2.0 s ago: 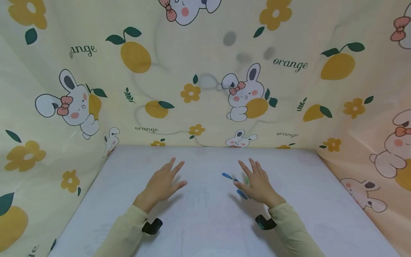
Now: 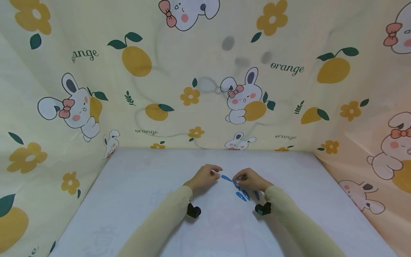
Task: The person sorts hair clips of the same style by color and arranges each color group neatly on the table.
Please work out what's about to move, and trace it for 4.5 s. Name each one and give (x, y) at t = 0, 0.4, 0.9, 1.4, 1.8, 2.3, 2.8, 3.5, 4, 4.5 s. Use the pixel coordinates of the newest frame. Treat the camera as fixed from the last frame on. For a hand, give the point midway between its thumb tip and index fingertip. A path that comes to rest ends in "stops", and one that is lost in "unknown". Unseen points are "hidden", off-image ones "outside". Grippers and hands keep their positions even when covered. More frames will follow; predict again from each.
blue hair clip: (226, 178) (226, 178) (227, 179) (227, 180) (227, 179) (224, 175) (214, 171) (194, 173) (191, 173) (187, 172)
left hand: (225, 173) (228, 174) (230, 177) (230, 178) (231, 179) (229, 175) (220, 172) (199, 174) (197, 173) (192, 172)

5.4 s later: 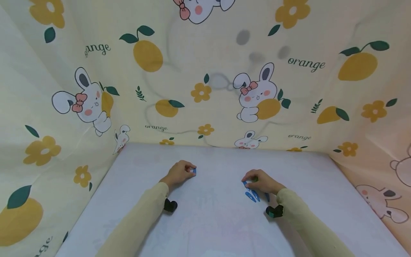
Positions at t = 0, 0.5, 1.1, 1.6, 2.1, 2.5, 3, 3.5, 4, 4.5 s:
blue hair clip: (245, 184) (245, 184) (245, 184) (245, 184) (244, 182) (238, 175) (229, 173) (221, 172) (213, 170) (206, 170)
right hand: (247, 183) (248, 179) (248, 184) (248, 184) (247, 183) (242, 175) (233, 172) (225, 169) (216, 169) (209, 169)

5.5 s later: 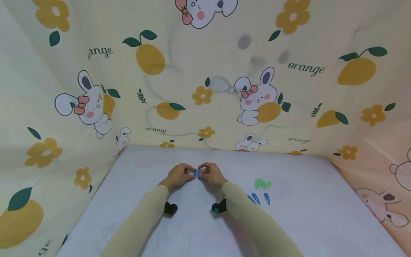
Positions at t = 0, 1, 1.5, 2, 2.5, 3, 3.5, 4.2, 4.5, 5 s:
right hand: (203, 172) (202, 173) (202, 173) (202, 172) (203, 170) (206, 169) (220, 169) (243, 174) (252, 178) (266, 191)

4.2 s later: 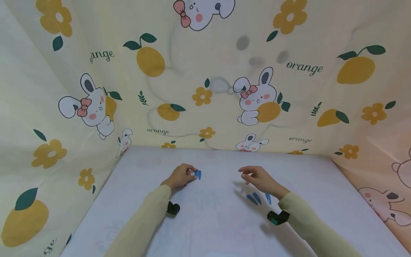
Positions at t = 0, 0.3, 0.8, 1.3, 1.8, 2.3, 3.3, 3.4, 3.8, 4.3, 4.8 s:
blue hair clip: (268, 198) (268, 198) (268, 198) (267, 197) (266, 196) (258, 189) (228, 180) (226, 180) (218, 178) (209, 175) (203, 174)
right hand: (243, 174) (252, 178) (267, 190) (269, 197) (268, 196) (260, 187) (232, 179) (230, 178) (222, 177) (213, 174) (207, 174)

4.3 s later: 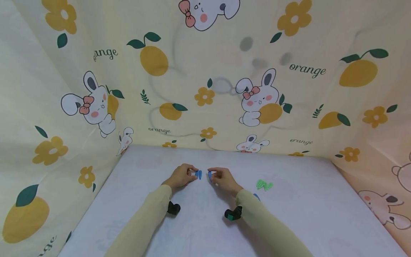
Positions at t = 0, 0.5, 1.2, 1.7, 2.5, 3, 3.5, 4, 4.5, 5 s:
right hand: (214, 174) (208, 174) (208, 174) (209, 175) (209, 175) (209, 171) (220, 171) (236, 171) (249, 179) (256, 191)

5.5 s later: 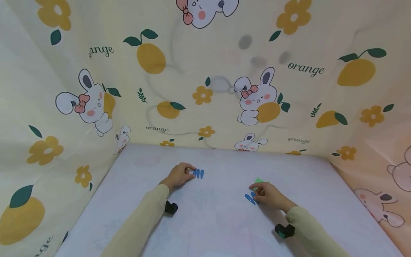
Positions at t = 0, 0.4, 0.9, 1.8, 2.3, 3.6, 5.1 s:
blue hair clip: (254, 196) (254, 191) (245, 183) (226, 178) (214, 176) (204, 173) (206, 172)
right hand: (255, 194) (256, 190) (247, 181) (228, 175) (217, 172) (208, 171) (209, 173)

